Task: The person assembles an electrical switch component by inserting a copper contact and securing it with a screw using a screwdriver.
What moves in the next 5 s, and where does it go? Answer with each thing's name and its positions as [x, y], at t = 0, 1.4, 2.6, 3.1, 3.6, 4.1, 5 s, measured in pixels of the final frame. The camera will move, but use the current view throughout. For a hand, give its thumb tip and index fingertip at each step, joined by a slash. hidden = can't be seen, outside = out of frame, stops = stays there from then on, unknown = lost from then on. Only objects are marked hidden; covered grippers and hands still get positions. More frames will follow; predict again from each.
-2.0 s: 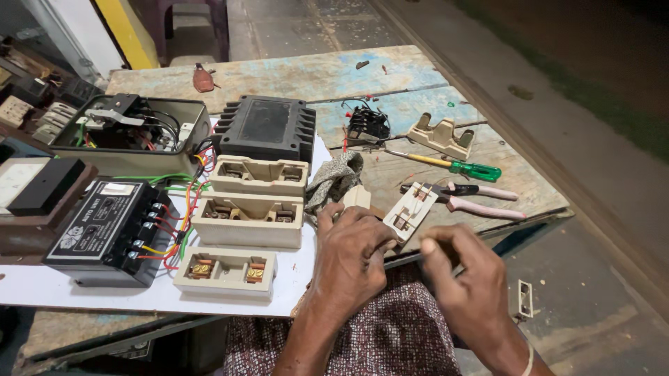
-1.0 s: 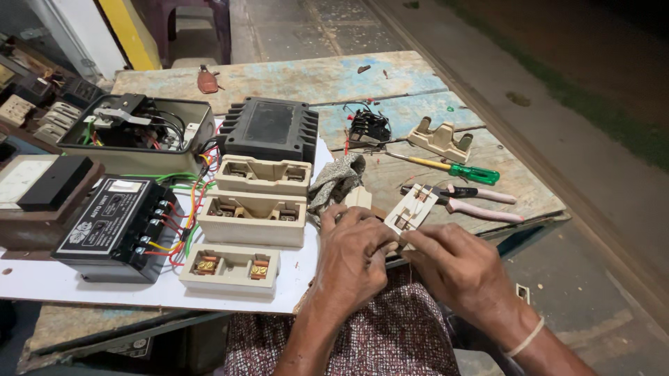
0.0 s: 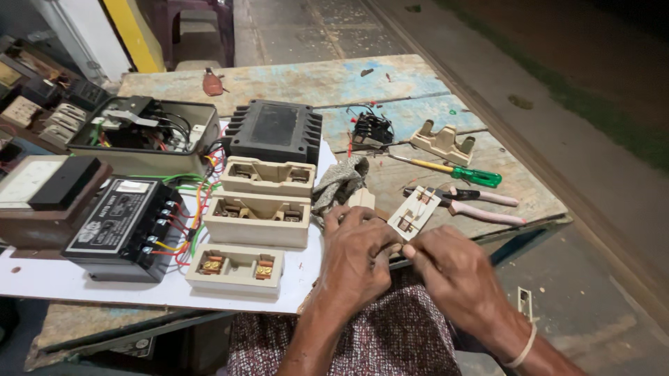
large beige ceramic fuse carrier with copper blades: [361, 205] [365, 207] [372, 229] [371, 216] [383, 223] [358, 224] [385, 231]
thin copper fuse wire: hidden hidden hidden hidden hidden [389, 187] [416, 241]
left hand: [380, 246]/[396, 247] [384, 246]/[397, 240] [365, 238]/[336, 186] [362, 213]/[343, 179] [354, 240]/[353, 173] [336, 256]/[321, 170] [402, 276]/[345, 176]
right hand: [411, 249]/[415, 255] [414, 255]/[411, 238] [389, 206]/[391, 197] [383, 159]/[383, 155] [355, 156]/[355, 146] [408, 181]/[408, 174] [428, 244]/[424, 211]

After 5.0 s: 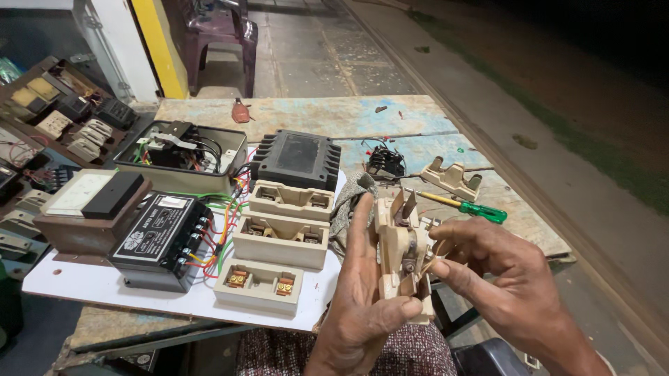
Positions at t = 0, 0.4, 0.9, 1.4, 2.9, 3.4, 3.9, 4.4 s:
large beige ceramic fuse carrier with copper blades: [401, 256] [403, 257] [394, 250] [386, 249] [409, 266] [412, 274] [410, 282] [424, 307]
thin copper fuse wire: [426, 267] [420, 270] [416, 282] hidden hidden [439, 277] [435, 285] [441, 291]
left hand: [418, 296]/[364, 204] [412, 297]/[373, 209] [405, 292]/[367, 205] [409, 281]/[356, 203] [417, 312]/[417, 236] [407, 315]/[420, 242] [398, 325]/[422, 255] [429, 320]/[413, 249]
right hand: [439, 271]/[435, 240] [437, 274]/[429, 264] [429, 289]/[427, 277] [427, 309]/[420, 287] [436, 317]/[440, 294] [457, 292]/[459, 270] [449, 276]/[461, 264] [442, 290]/[457, 276]

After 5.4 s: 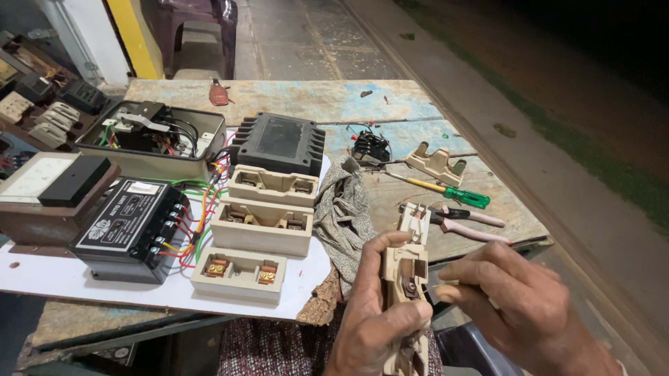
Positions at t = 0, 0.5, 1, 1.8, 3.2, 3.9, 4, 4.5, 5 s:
large beige ceramic fuse carrier with copper blades: [407, 308] [413, 311] [414, 318] [418, 326] [427, 335] [437, 337] [437, 336] stops
thin copper fuse wire: [436, 285] [425, 297] [424, 298] [440, 306] [457, 320] [446, 330] stops
left hand: [417, 308]/[404, 237] [424, 320]/[413, 239] [414, 315]/[410, 242] [414, 316]/[426, 251] [427, 326]/[439, 263] [449, 353]/[450, 270] [445, 349]/[448, 267] stops
right hand: [445, 292]/[449, 274] [443, 297]/[444, 288] [443, 299]/[441, 287] [466, 317]/[454, 287] [473, 337]/[498, 328] [466, 333]/[465, 336] [466, 332]/[464, 328] [473, 332]/[469, 327] [466, 342]/[465, 318]

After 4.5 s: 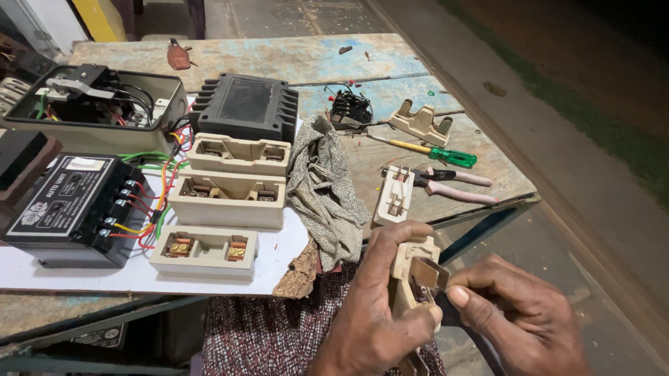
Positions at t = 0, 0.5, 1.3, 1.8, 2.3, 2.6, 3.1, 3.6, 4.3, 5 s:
left hand: [424, 320]/[427, 234] [426, 317]/[427, 232] [424, 316]/[432, 237] [430, 328]/[442, 246] [425, 318]/[438, 243] [423, 320]/[440, 247] [419, 314]/[436, 244] [421, 313]/[435, 243] [422, 316]/[435, 247] [419, 307]/[426, 240]
right hand: [456, 297]/[452, 292] [449, 308]/[448, 283] [450, 311]/[446, 282] [471, 289]/[449, 310] [459, 313]/[455, 298] [456, 305]/[464, 335] [452, 307]/[450, 297] [466, 297]/[443, 311] [452, 293]/[453, 321] [450, 302]/[447, 301]

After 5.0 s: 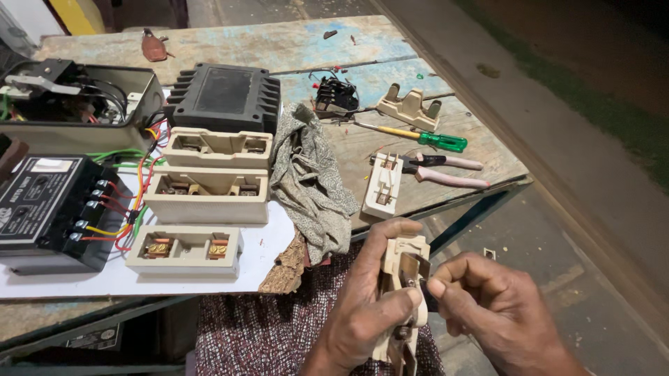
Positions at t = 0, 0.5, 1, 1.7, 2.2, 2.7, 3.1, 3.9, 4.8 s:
large beige ceramic fuse carrier with copper blades: [402, 300] [401, 296] [395, 286] [398, 281] [396, 281] [388, 283] [382, 283] [379, 292] [363, 278]
thin copper fuse wire: [421, 281] [415, 286] [407, 283] [409, 282] [408, 282] [406, 282] [406, 276] [407, 280] [396, 276]
left hand: [409, 300]/[415, 229] [404, 306]/[409, 226] [405, 302]/[397, 212] [406, 301]/[397, 215] [405, 301]/[397, 214] [382, 285]/[384, 218] [377, 270]/[377, 227] [372, 272]/[366, 233] [366, 263]/[352, 223]
right hand: [443, 291]/[440, 290] [434, 292]/[427, 280] [427, 288]/[417, 275] [421, 284]/[413, 268] [429, 291]/[416, 272] [421, 297]/[417, 289] [425, 286]/[420, 285] [431, 285]/[423, 286] [423, 260]/[423, 269]

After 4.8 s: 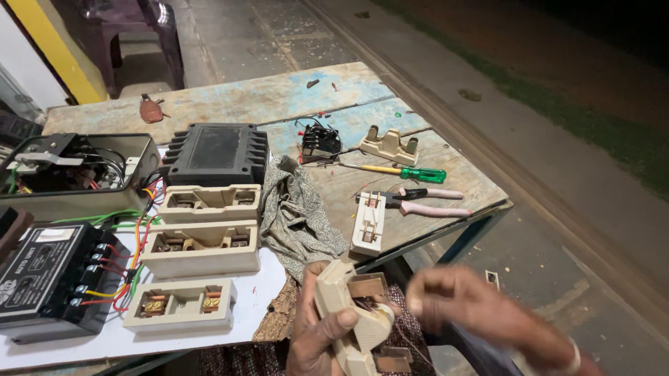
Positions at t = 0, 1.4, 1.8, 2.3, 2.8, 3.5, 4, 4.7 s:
large beige ceramic fuse carrier with copper blades: [353, 322] [327, 328] [323, 330] [324, 330] [325, 330] stops
screwdriver with green handle and yellow shaft: [399, 171] [476, 227] [461, 233] [461, 235] [463, 233] [466, 228] [461, 230] [461, 232]
thin copper fuse wire: [385, 316] [349, 312] [346, 314] [346, 314] [347, 313] [353, 311] stops
left hand: [353, 308]/[340, 266] [316, 307]/[320, 259] [314, 311]/[319, 261] [313, 312]/[322, 261] [320, 312]/[323, 260] [326, 313]/[327, 259] [329, 312]/[328, 259] [333, 313]/[327, 258]
right hand: [412, 297]/[415, 305] [539, 178]/[522, 192] [525, 186]/[520, 186] [527, 191]/[516, 186] [518, 189]/[515, 172] [530, 199]/[518, 200] [516, 187]/[522, 191] [514, 185]/[517, 189]

